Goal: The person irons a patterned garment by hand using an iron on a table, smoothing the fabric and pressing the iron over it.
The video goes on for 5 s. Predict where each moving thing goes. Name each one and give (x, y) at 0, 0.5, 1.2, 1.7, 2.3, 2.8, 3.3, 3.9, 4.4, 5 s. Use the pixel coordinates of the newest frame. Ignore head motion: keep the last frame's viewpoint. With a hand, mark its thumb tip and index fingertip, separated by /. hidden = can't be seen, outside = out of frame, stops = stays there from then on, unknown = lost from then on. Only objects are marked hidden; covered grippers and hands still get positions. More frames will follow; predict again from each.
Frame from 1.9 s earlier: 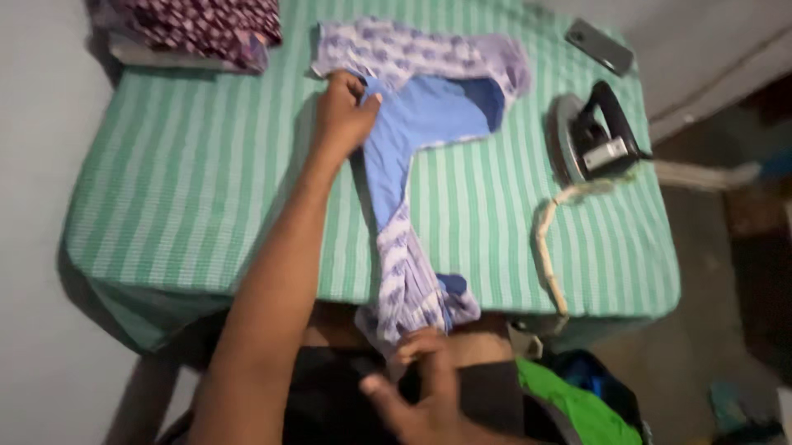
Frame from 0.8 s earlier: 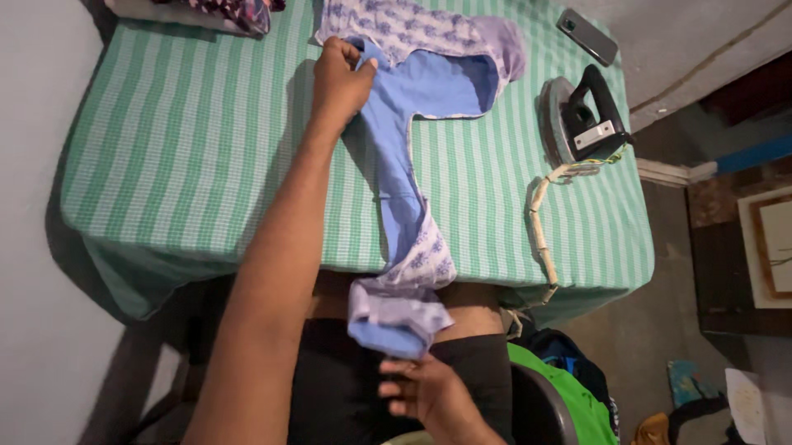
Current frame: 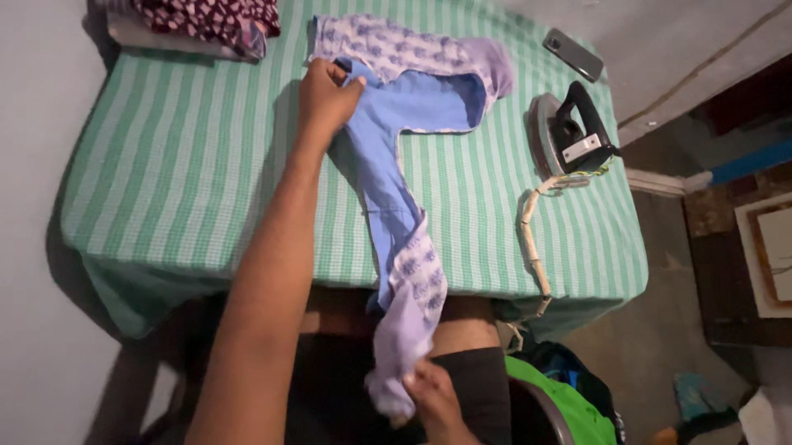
lilac patterned blouse with blue lining: (384, 179) (363, 187) (363, 187) (366, 197) (367, 214) (362, 214) (382, 237) (409, 249) (402, 259) (418, 285)
left hand: (361, 79)/(338, 78) (355, 105)/(312, 96) (342, 112)/(315, 116) (337, 109)/(313, 114) (314, 96)/(290, 97) (375, 350)/(392, 329) (411, 401)/(431, 359) (428, 427)/(446, 395) outside/(430, 421) outside
right hand: (398, 377)/(391, 368) (370, 432)/(368, 421) (344, 416)/(340, 365) (488, 361)/(485, 340) (502, 384)/(478, 356) (486, 389)/(463, 366) (481, 404)/(449, 384) (520, 396)/(478, 378) (520, 394)/(471, 368) outside/(475, 388)

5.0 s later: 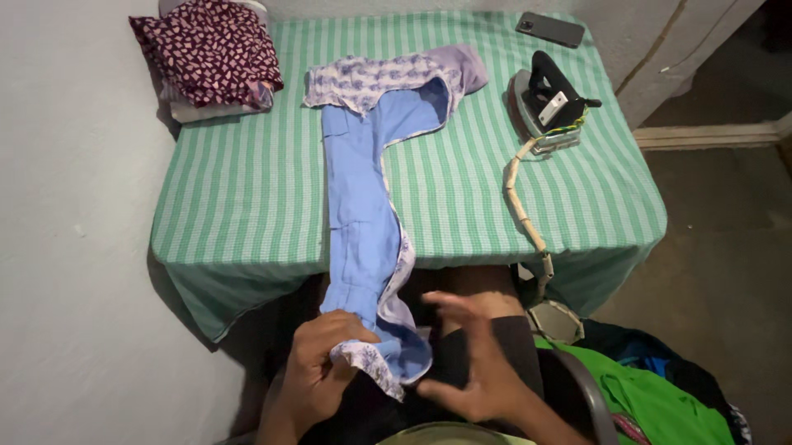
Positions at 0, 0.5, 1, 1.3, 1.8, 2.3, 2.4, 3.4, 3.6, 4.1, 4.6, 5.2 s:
lilac patterned blouse with blue lining: (364, 210) (355, 210) (352, 210) (357, 210) (348, 226) (371, 206) (377, 175) (397, 118) (391, 116) (390, 114) (391, 109) (383, 110)
left hand: (364, 357)/(372, 341) (313, 320)/(319, 320) (293, 311)/(317, 312) (287, 319)/(312, 304) (281, 314)/(306, 293) (274, 235)/(286, 218) (278, 192)/(286, 185) (322, 70)/(302, 55) (327, 77)/(300, 58) (318, 71)/(288, 56) (339, 73)/(307, 64) (359, 173)/(327, 159)
right hand: (432, 379)/(449, 303) (452, 311)/(441, 295) (404, 379)/(422, 322) (380, 377)/(392, 327) (543, 296)/(538, 277) (577, 178)/(567, 182) (577, 138)/(567, 144) (492, 55)/(500, 44) (489, 52)/(500, 43) (463, 49)/(470, 50) (456, 63)/(472, 61) (448, 73)/(468, 68)

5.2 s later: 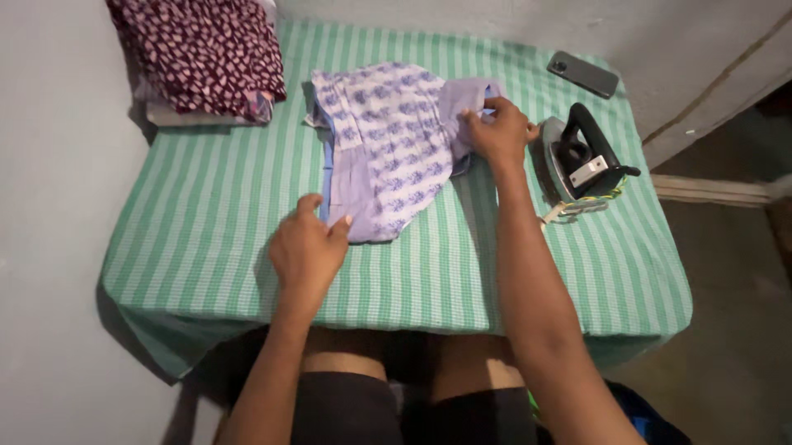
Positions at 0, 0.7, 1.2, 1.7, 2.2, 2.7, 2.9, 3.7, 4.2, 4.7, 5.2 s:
lilac patterned blouse with blue lining: (386, 146) (385, 147) (391, 147) (390, 142) (395, 149) (384, 147) (386, 144) (377, 152) (385, 168) (391, 161) (393, 163)
left hand: (351, 221)/(316, 199) (315, 250)/(304, 248) (339, 234)/(323, 246) (382, 182)/(366, 160) (369, 126)/(348, 97) (366, 118)/(348, 88) (363, 117)/(347, 90) (367, 156)/(319, 146) (372, 245)/(317, 248) (338, 198)/(331, 218) (380, 259)/(339, 215)
right hand: (463, 110)/(484, 106) (485, 119)/(489, 129) (471, 104)/(478, 102) (416, 111)/(428, 86) (416, 125)/(434, 93) (363, 156)/(373, 121) (358, 168)/(370, 161) (384, 242)/(390, 221) (412, 231)/(415, 224) (428, 217)/(432, 211) (426, 219)/(429, 214)

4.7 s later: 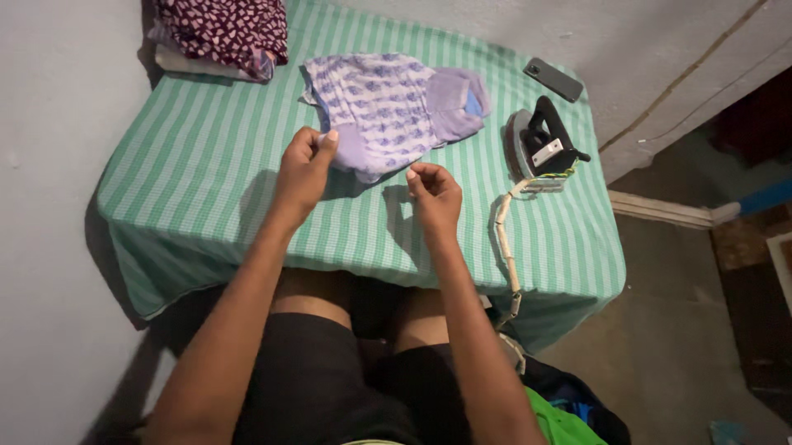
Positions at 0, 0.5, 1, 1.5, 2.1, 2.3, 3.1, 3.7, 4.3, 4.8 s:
lilac patterned blouse with blue lining: (384, 114) (385, 118) (388, 107) (388, 112) (386, 117) (386, 124) (384, 117) (401, 113) (395, 130) (395, 136)
left hand: (334, 136)/(325, 155) (364, 202)/(330, 161) (352, 126)/(349, 117) (337, 153)/(331, 145) (334, 170)/(313, 155) (327, 181)/(307, 153) (345, 169)/(344, 151) (362, 81)/(354, 59) (383, 88)/(379, 62) (383, 99)/(372, 70)
right hand: (410, 172)/(414, 169) (408, 173)/(411, 170) (406, 175)/(409, 172) (389, 180)/(398, 182) (385, 183)/(388, 188) (392, 182)/(399, 191) (358, 203)/(365, 170) (365, 205)/(355, 189) (502, 117)/(514, 111) (546, 112)/(546, 127)

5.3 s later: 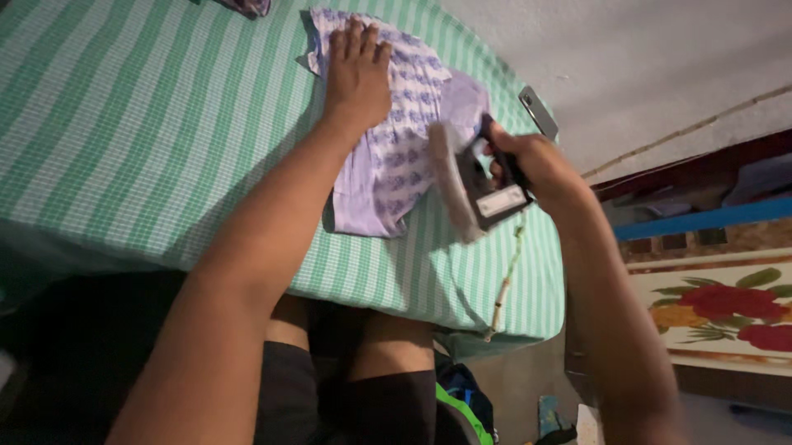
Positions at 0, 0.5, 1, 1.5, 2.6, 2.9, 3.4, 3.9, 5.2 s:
lilac patterned blouse with blue lining: (394, 133) (382, 143) (382, 143) (375, 140) (390, 130) (392, 129) (394, 134) (396, 128) (394, 123)
black-handled electric iron: (480, 179) (430, 124) (428, 122) (422, 117) (456, 191) (469, 169) (469, 133) (474, 124) (473, 123)
right hand: (501, 131)/(494, 153) (453, 62)/(443, 93) (444, 57)/(440, 89) (432, 68)/(429, 83) (469, 139)/(459, 168) (495, 114)/(480, 144) (493, 76)/(482, 106) (497, 69)/(484, 102) (498, 64)/(486, 99)

